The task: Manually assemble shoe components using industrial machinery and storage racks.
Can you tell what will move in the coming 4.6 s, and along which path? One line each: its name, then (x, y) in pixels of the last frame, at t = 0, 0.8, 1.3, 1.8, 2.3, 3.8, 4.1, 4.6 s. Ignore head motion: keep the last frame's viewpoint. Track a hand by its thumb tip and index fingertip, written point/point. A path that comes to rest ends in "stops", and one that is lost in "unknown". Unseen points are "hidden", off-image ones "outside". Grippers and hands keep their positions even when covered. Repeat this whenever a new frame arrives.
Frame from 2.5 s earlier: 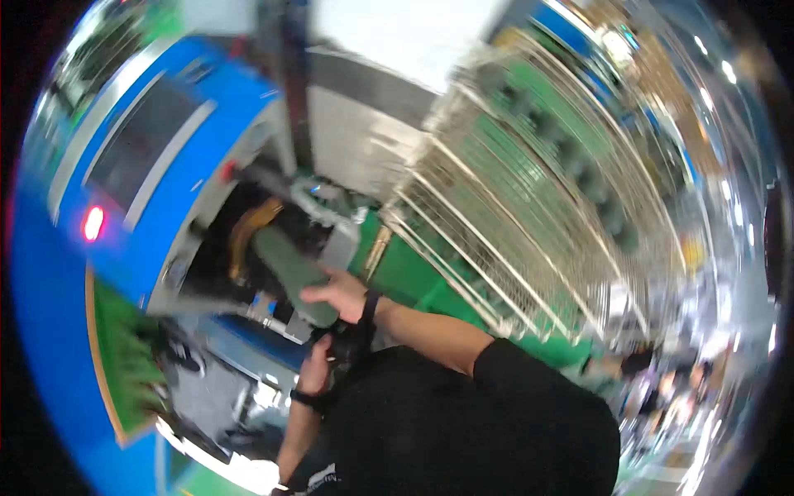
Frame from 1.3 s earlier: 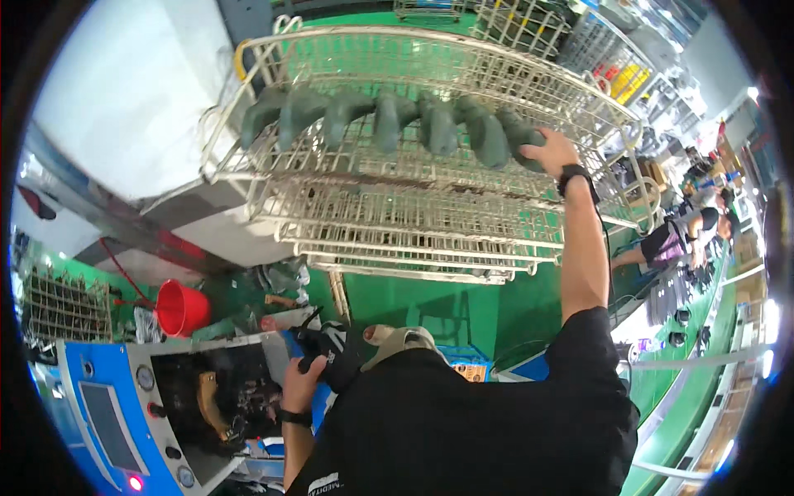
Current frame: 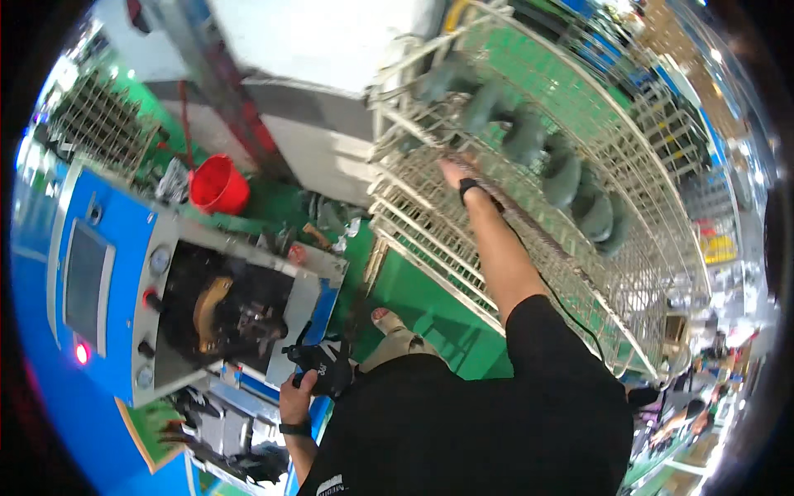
black sneaker with white logo: (323, 366) (264, 469) outside hidden hidden hidden hidden hidden
black sneaker with white logo: (258, 464) (242, 459) outside hidden hidden hidden hidden hidden
black sneaker with white logo: (196, 407) (196, 407) (196, 407) (196, 407) (196, 404) (294, 390) (266, 354) (235, 341)
left hand: (311, 377)/(310, 379) (285, 464)/(283, 470) outside (398, 488)/(400, 489) (207, 396)/(208, 404) (321, 401)/(317, 398) (288, 387)/(287, 386) (296, 398)/(298, 398)
right hand: (438, 159)/(449, 160) (297, 324)/(285, 309) (292, 365)/(279, 363) (182, 390)/(169, 387) (147, 392)/(118, 367) (308, 364)/(295, 332) (269, 331)/(251, 290) (243, 334)/(218, 298)

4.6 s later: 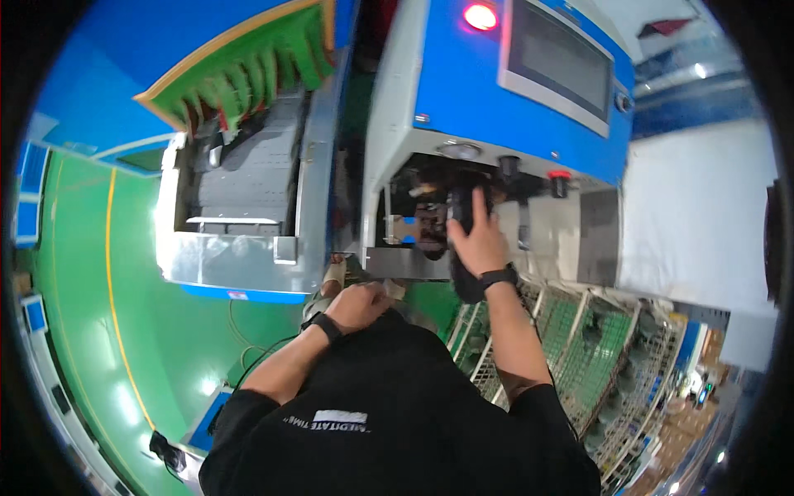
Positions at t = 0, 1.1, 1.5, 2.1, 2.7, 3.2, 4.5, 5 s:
black sneaker with white logo: (468, 236) (437, 350) (409, 321) (477, 344) (313, 267) (218, 234) (217, 247) (217, 247)
green shoe last: hidden (457, 256) (475, 289) (549, 372) hidden hidden hidden hidden
black sneaker with white logo: hidden hidden hidden hidden hidden (230, 138) (418, 295) (484, 295)
green shoe last: hidden hidden hidden hidden hidden hidden (370, 269) (468, 259)
left hand: (390, 300)/(383, 298) (419, 290)/(420, 331) (398, 303)/(388, 302) (473, 338)/(458, 317) (271, 301)/(268, 284) (228, 257)/(209, 241) (398, 326)/(389, 277) (435, 339)/(424, 350)
right hand: (451, 226)/(478, 188) (459, 323)/(487, 296) (468, 322)/(497, 286) (566, 370)/(563, 381) (575, 321)/(578, 316) (418, 112)/(463, 78) (425, 278)/(416, 233) (502, 281)/(504, 251)

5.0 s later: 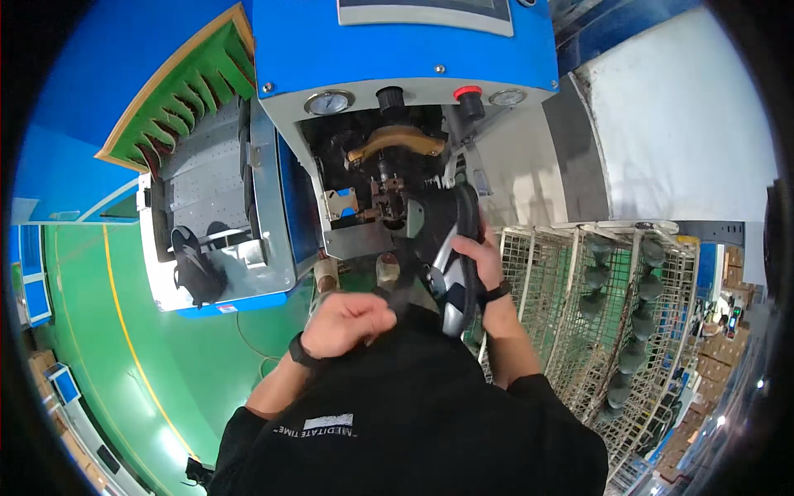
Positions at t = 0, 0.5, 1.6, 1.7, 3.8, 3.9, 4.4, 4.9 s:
black sneaker with white logo: (444, 254) (415, 204) (415, 216) (417, 224) (362, 303) (340, 294) (352, 270) (271, 281)
green shoe last: (414, 218) hidden hidden hidden (391, 214) (384, 222) (559, 345) hidden
left hand: (388, 311)/(380, 325) (351, 241)/(356, 246) (358, 239)/(361, 234) (356, 233)/(360, 224) (359, 283)/(370, 288) (343, 276)/(353, 277) (345, 293)/(336, 272) (265, 326)/(256, 318)
right hand: (456, 234)/(456, 202) (397, 197)/(410, 142) (414, 229)/(432, 168) (415, 239)/(437, 176) (377, 241)/(386, 214) (383, 254)/(408, 216) (570, 332)/(582, 336) (567, 309)/(577, 304)

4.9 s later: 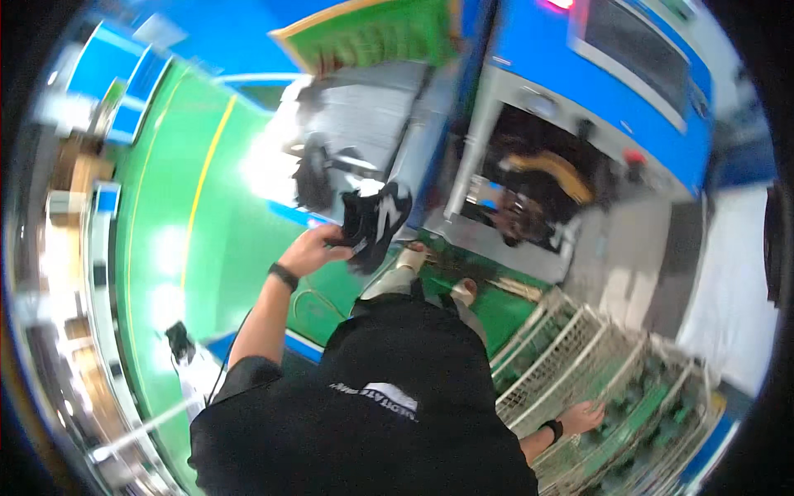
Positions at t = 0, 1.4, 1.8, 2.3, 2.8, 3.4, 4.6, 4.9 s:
pair of green shoe lasts: hidden hidden hidden hidden hidden (637, 352) (500, 471) (459, 466)
pair of green shoe lasts: hidden hidden hidden hidden hidden (597, 412) (409, 489) (389, 481)
left hand: (349, 255)/(343, 244) (262, 344)/(258, 339) (368, 216)/(367, 212) (509, 328)/(509, 319) (611, 354)/(628, 336) (629, 351)/(637, 340) (507, 483)/(538, 455) (473, 465)/(479, 446)
right hand: (592, 404)/(602, 406) (437, 273)/(439, 262) (501, 357)/(510, 351) (562, 430)/(567, 442) (607, 372)/(599, 394) (601, 391)/(586, 406) (387, 492)/(385, 488) (372, 480)/(378, 480)

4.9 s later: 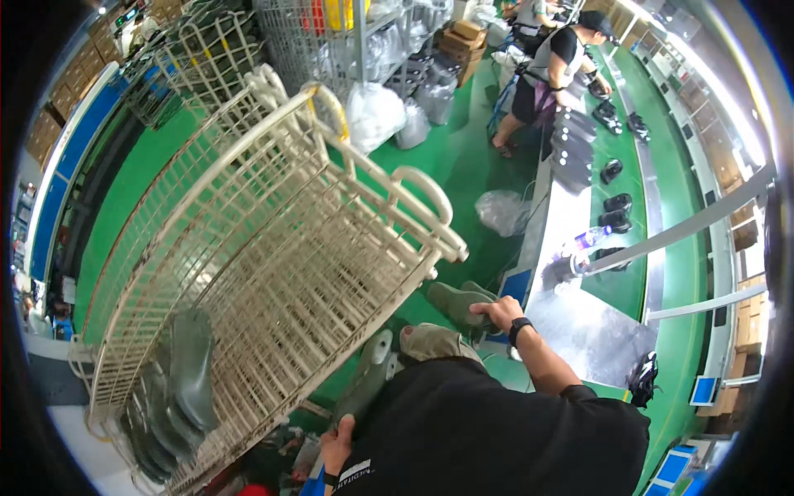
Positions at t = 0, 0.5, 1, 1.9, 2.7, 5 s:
pair of green shoe lasts: (366, 382) (377, 358) hidden hidden hidden hidden
pair of green shoe lasts: (460, 305) (495, 246) (487, 192) (303, 121) (207, 138) hidden
left hand: (349, 418)/(345, 431) (370, 376)/(371, 386) (439, 353)/(443, 370) (407, 211)/(422, 219) (244, 191)/(256, 199) (178, 78)/(179, 81)
right hand: (482, 315)/(474, 308) (506, 248)/(510, 253) (495, 188)/(502, 198) (301, 112)/(312, 112) (205, 131)/(214, 129) (163, 115)/(171, 118)

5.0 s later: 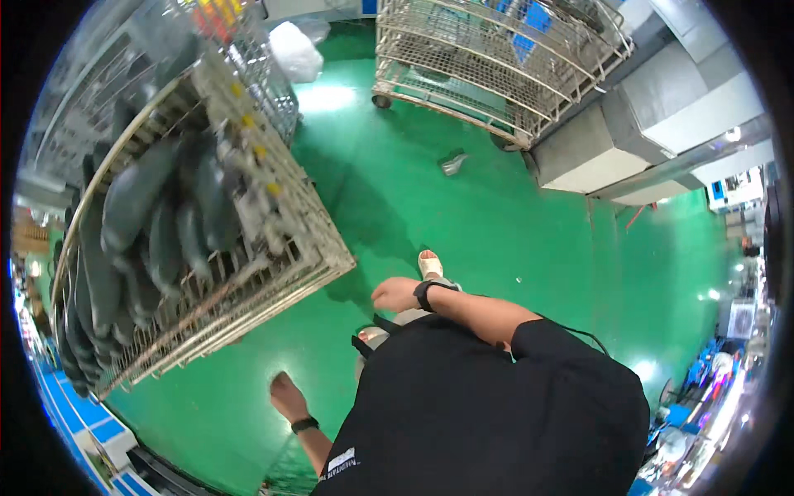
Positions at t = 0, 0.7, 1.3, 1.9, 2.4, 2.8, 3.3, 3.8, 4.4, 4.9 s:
green shoe last: (453, 162) (453, 162) (453, 162) (450, 163) (483, 123) (492, 94) (482, 89) (484, 82) (478, 71) (469, 76)
left hand: (281, 372)/(285, 378) (395, 221)/(375, 218) (437, 203)/(409, 187) (444, 191)/(419, 183) (496, 108)/(483, 107) (503, 76)/(489, 80) (491, 78)/(480, 76) (488, 75)/(480, 71) (480, 62)/(443, 56) (462, 61)/(442, 63)
right hand: (378, 305)/(372, 295) (488, 204)/(486, 209) (473, 186)/(473, 187) (462, 159)/(466, 161) (498, 128)/(497, 128) (513, 105)/(507, 119) (512, 103)/(505, 109) (517, 92)/(501, 101) (514, 80)/(503, 86) (509, 77)/(507, 90)

